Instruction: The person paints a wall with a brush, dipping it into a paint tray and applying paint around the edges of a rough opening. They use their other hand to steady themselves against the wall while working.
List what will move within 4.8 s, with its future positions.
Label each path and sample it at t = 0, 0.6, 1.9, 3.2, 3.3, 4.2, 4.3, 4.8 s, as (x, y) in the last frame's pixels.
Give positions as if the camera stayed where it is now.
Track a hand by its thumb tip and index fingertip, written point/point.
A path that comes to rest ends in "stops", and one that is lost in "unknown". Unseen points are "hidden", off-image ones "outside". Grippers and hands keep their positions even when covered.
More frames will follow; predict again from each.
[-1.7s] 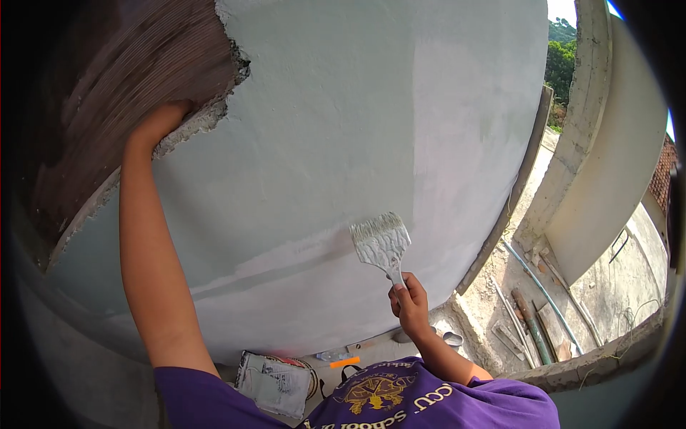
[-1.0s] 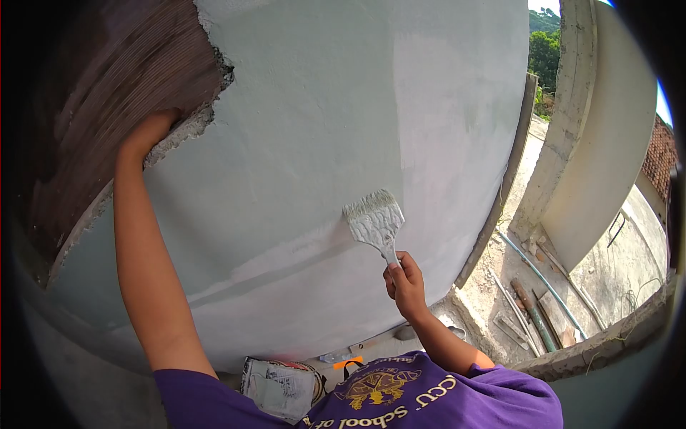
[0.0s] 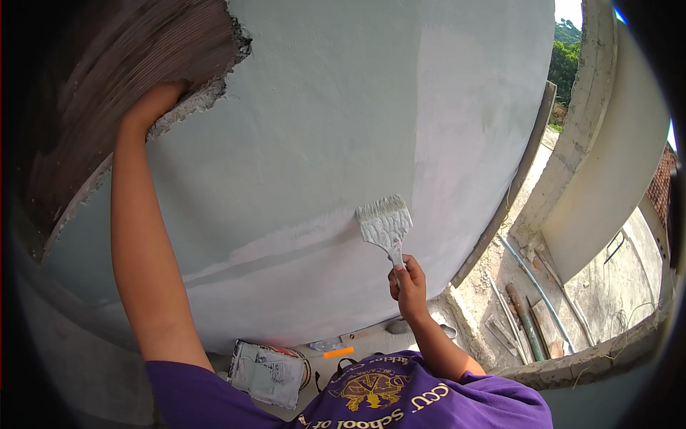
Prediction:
wide paint-covered brush: (387, 228) (381, 240) (381, 230) (385, 212) (381, 226) (378, 217) (378, 226) (383, 228)

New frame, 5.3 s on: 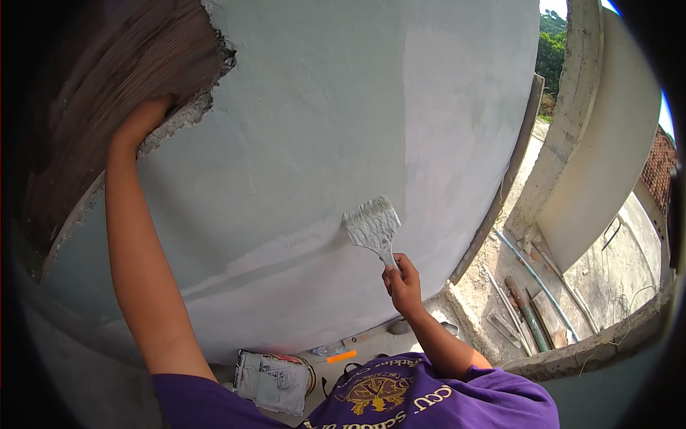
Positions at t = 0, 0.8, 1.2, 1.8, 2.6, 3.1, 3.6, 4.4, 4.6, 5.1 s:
wide paint-covered brush: (375, 230) (379, 248) (372, 236) (374, 232) (379, 259) (372, 260) (374, 240) (368, 250) (367, 229) (371, 245)
right hand: (389, 266)/(385, 264) (393, 282)/(389, 279) (386, 272)/(382, 269) (387, 265)/(377, 266) (393, 287)/(384, 291) (387, 287)/(378, 292) (389, 271)/(381, 278) (385, 281)/(376, 287) (385, 264)/(374, 270) (388, 278)/(380, 284)

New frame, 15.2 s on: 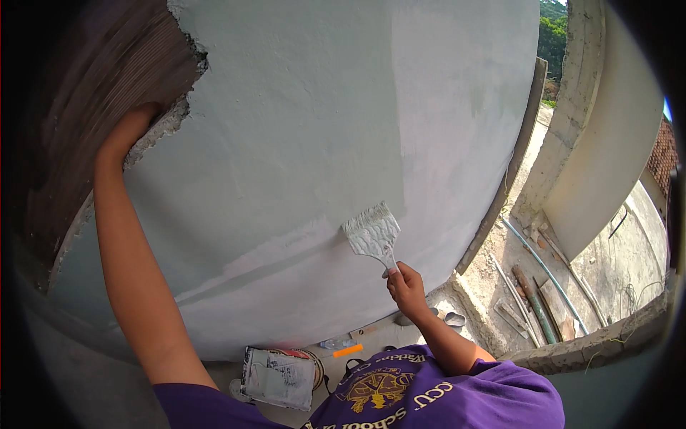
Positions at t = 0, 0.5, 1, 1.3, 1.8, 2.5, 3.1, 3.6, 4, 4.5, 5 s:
wide paint-covered brush: (375, 237) (377, 205) (382, 228) (371, 214) (373, 218) (391, 232) (334, 247) (329, 246) stops
right hand: (393, 268)/(387, 277) (394, 244)/(386, 254) (397, 264)/(390, 274) (387, 251)/(381, 262) (389, 255)/(383, 265) (403, 267)/(394, 276) (351, 283)/(344, 292) (342, 283)/(335, 291) stops

